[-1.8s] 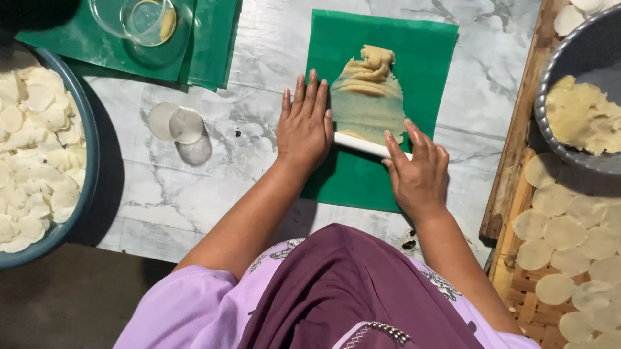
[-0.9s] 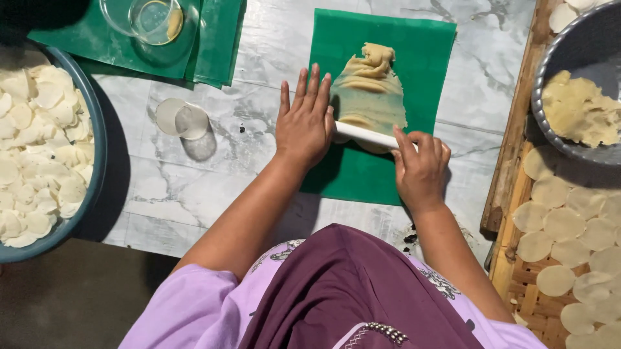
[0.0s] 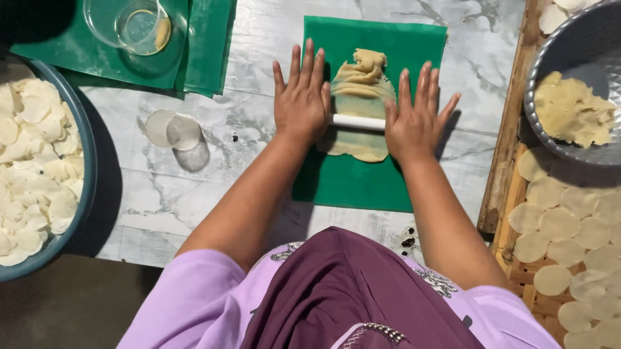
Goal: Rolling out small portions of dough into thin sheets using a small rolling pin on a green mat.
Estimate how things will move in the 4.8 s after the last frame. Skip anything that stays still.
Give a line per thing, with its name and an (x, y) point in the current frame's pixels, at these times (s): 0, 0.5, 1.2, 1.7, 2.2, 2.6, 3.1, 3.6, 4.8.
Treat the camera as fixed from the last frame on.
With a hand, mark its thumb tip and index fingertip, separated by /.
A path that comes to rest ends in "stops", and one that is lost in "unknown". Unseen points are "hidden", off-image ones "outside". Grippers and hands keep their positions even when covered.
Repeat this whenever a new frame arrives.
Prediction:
white rolling pin: (357, 122) (358, 133) (356, 161) (359, 139) (367, 86) (361, 111) (361, 80) (360, 98) (360, 70)
left hand: (328, 84)/(321, 49) (329, 116)/(326, 83) (326, 153)/(318, 119) (327, 152)/(317, 117) (331, 44)/(321, 9) (316, 88)/(307, 61) (326, 60)/(322, 26) (328, 97)/(321, 65) (331, 25)/outside
right hand: (387, 97)/(404, 69) (387, 126)/(403, 96) (385, 163)/(393, 136) (379, 160)/(412, 126) (409, 27)/(434, 3) (381, 120)/(381, 102) (379, 87)/(406, 52) (376, 114)/(407, 82) (390, 20)/outside

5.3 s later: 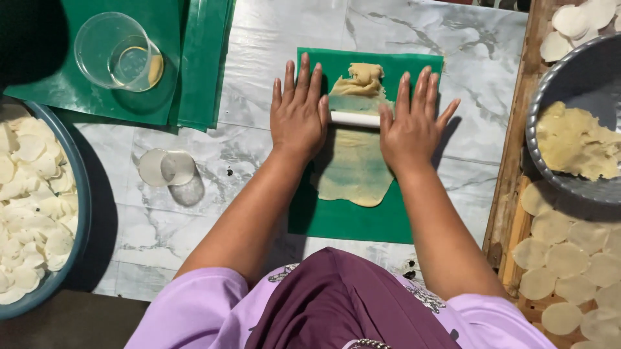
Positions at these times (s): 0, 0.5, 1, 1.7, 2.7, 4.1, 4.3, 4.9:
left hand: (325, 97)/(318, 64) (323, 119)/(315, 85) (350, 125)/(337, 106) (346, 108)/(335, 70) (333, 114)/(324, 80) (322, 106)/(311, 72) (325, 126)/(327, 110) (331, 85)/(326, 52)
right hand: (383, 104)/(406, 73) (378, 133)/(406, 101) (380, 64)/(374, 60) (399, 102)/(409, 105) (393, 115)/(409, 87) (377, 111)/(388, 78) (387, 136)/(386, 115) (382, 84)/(404, 48)

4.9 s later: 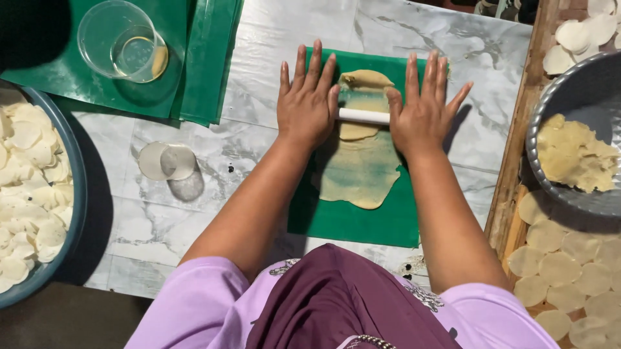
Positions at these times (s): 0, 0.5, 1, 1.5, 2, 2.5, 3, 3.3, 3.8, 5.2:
white rolling pin: (363, 116) (358, 135) (362, 90) (352, 157) (357, 115) (353, 139) (355, 99) (354, 121) (359, 88) (350, 104)
left hand: (338, 87)/(334, 54) (329, 133)/(323, 100) (334, 48)/(322, 8) (322, 168)/(316, 139) (331, 74)/(323, 39) (327, 124)/(324, 91) (334, 32)/outside (332, 87)/(324, 53) (339, 26)/outside (344, 65)/(352, 33)
right hand: (389, 88)/(412, 54) (381, 147)/(412, 117) (390, 47)/(414, 11) (368, 191)/(390, 158) (380, 75)/(401, 46) (365, 147)/(389, 115) (388, 49)/(413, 21) (373, 109)/(401, 79) (389, 34)/(412, 1) (377, 129)/(372, 109)

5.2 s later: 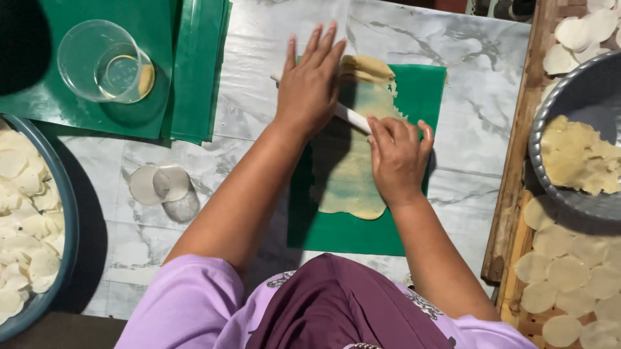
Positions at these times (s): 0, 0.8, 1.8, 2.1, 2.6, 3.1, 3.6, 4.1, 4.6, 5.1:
white rolling pin: (345, 114) (408, 66) (365, 87) (361, 80) (359, 99) (363, 89) (357, 88) (357, 75) (356, 96) (354, 101)
left hand: (337, 74)/(344, 40) (351, 111)/(362, 106) (317, 76)/(328, 53) (330, 65)/(320, 35) (332, 93)/(324, 66) (329, 67)/(325, 40) (324, 76)/(315, 44) (324, 46)/(313, 10) (323, 41)/(307, 5) (316, 60)/(307, 21)
right hand: (375, 138)/(369, 119) (429, 122)/(442, 105) (403, 101)/(396, 69) (386, 75)/(407, 45) (379, 101)/(400, 65) (397, 72)/(405, 85) (385, 83)/(406, 52) (382, 43)/(406, 3) (392, 52)/(414, 17) (386, 74)/(406, 41)

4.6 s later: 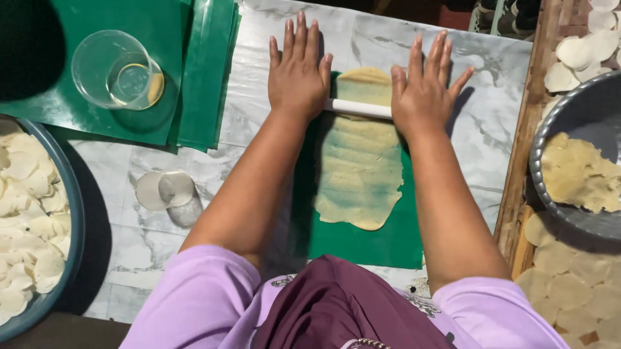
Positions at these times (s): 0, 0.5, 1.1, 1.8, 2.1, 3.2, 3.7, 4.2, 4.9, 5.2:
white rolling pin: (360, 109) (358, 114) (353, 137) (350, 159) (350, 174) (352, 175) (350, 196) (348, 224) (346, 233) (345, 232)
left hand: (329, 56)/(314, 21) (322, 74)/(314, 36) (315, 137)/(309, 106) (317, 145)/(308, 112) (317, 170)/(308, 137) (324, 146)/(317, 111) (314, 174)/(302, 142) (316, 221)/(311, 191) (312, 241)/(308, 212) (299, 228)/(305, 217)
right hand: (396, 68)/(418, 35) (390, 89)/(410, 58) (381, 152)/(395, 121) (379, 152)/(392, 124) (371, 184)/(400, 153) (377, 144)/(396, 113) (390, 191)/(407, 164) (372, 239)/(399, 209) (369, 263)/(391, 231) (387, 254)/(381, 238)

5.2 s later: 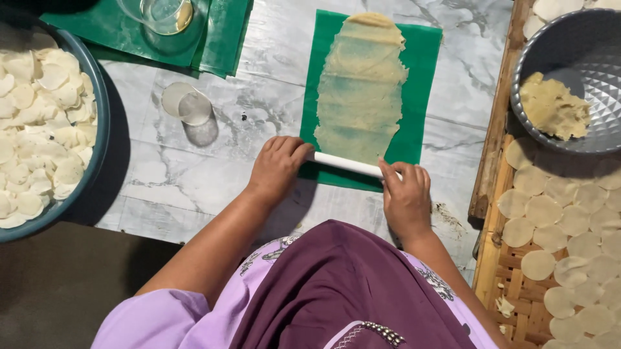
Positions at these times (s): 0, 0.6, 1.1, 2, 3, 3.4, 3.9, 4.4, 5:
white rolling pin: (346, 165) (354, 98) (353, 105) (356, 140) (356, 140) (356, 140) (356, 140) (358, 136) (356, 133)
small chunk of dough: hidden hidden hidden hidden (565, 117) outside (566, 200) (414, 165) (395, 129)
left hand: (305, 158)/(312, 145) (331, 59)/(326, 28) (332, 81)/(331, 50) (517, 126)/(567, 77) (553, 109)/(552, 108) (550, 110)/(571, 92) (500, 136)/(533, 115) (341, 129)/(353, 118) (381, 132)/(400, 114)
right hand: (385, 180)/(381, 161) (380, 64)/(398, 38) (372, 98)/(389, 70) (559, 138)/(602, 100) (558, 132)/(567, 122) (614, 136)/outside (573, 219)/(573, 190) (434, 176)/(430, 168) (406, 124)/(409, 122)

